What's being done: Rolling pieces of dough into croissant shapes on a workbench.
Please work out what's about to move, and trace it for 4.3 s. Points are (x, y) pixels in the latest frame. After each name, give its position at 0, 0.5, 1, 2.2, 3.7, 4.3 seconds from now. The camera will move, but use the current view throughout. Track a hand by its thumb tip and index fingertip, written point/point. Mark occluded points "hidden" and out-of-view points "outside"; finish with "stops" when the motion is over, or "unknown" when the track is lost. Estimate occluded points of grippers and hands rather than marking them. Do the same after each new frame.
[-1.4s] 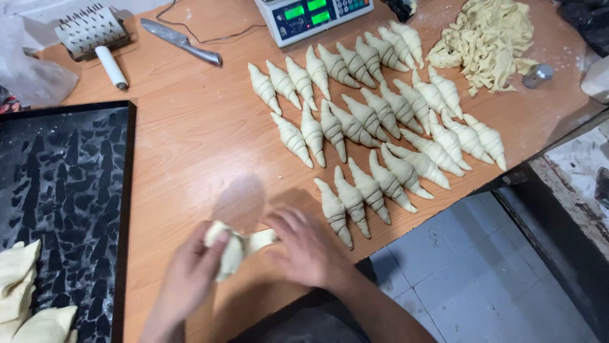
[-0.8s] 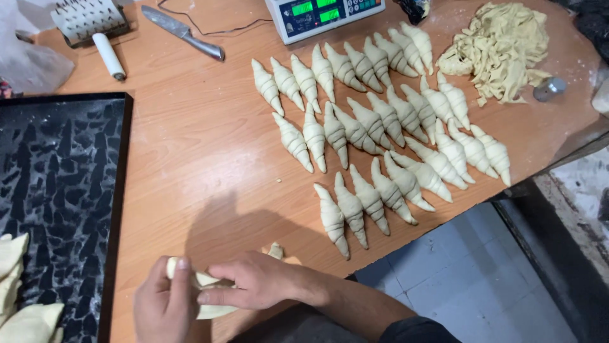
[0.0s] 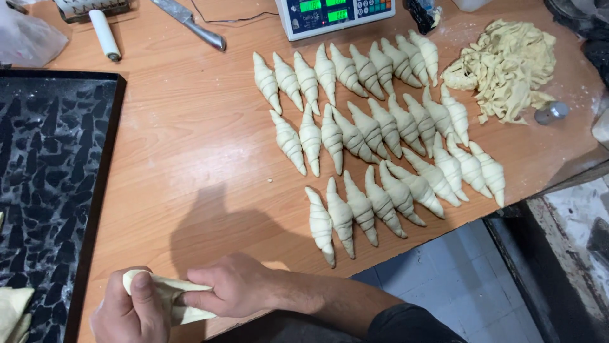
triangular piece of dough: (171, 297) (178, 260) (178, 248) (197, 244) (174, 273) (141, 258)
left hand: (142, 272)/(147, 282) (110, 240)/(125, 253) (123, 242)/(138, 251) (144, 244)/(157, 246) (136, 237)/(120, 241) outside/(27, 264)
right hand: (186, 303)/(200, 290) (271, 255)/(270, 241) (362, 203)/(362, 186) (452, 178)/(454, 165) (192, 263)/(184, 265) (293, 213)/(281, 209)

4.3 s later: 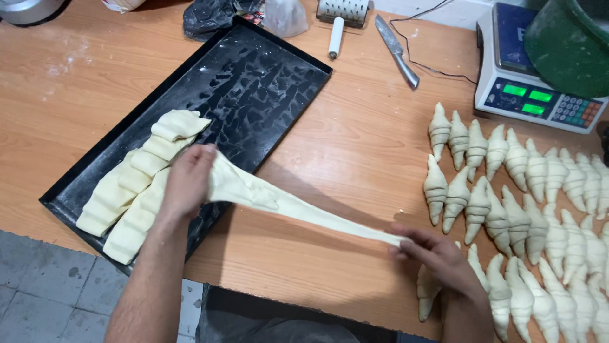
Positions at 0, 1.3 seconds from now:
triangular piece of dough: (281, 203) (385, 150)
left hand: (216, 149)/(222, 163) (378, 120)/(403, 108)
right hand: (406, 240)/(393, 231) (442, 129)/(449, 98)

